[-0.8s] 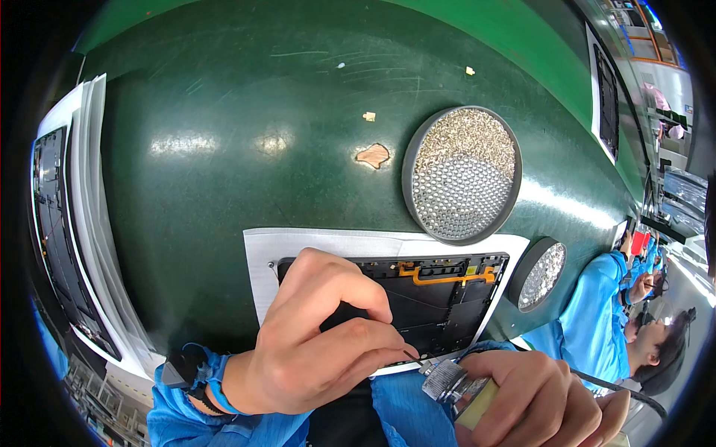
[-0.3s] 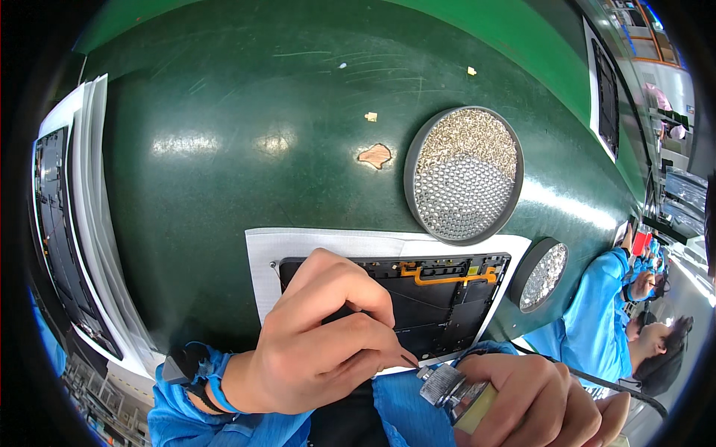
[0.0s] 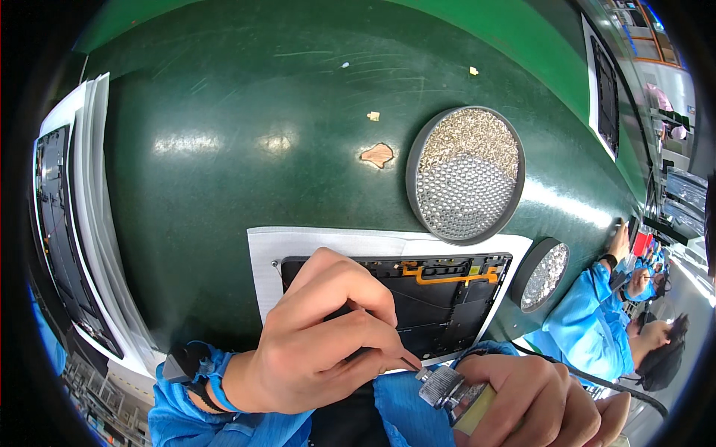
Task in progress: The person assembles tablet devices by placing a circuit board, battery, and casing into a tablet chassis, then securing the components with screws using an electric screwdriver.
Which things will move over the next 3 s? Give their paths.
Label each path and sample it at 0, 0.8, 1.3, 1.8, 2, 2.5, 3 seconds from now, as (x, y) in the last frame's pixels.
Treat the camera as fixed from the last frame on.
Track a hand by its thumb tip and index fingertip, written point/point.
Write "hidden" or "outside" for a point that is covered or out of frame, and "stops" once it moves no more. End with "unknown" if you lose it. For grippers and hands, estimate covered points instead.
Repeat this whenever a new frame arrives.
electric screwdriver: (478, 408) (480, 320) (475, 302) (465, 291) (469, 294) (460, 286) (458, 286)
left hand: (402, 361)/(392, 351) (369, 294)/(385, 269) (364, 300)/(397, 265) (367, 305)/(396, 262) (370, 306)/(398, 262) (374, 305)/(396, 267) (381, 303)/(402, 268)
right hand: outside (532, 429)/(575, 383) outside/(627, 342) outside/(628, 328) (513, 440)/(620, 334) (507, 446)/(625, 318) (456, 433)/(591, 328)

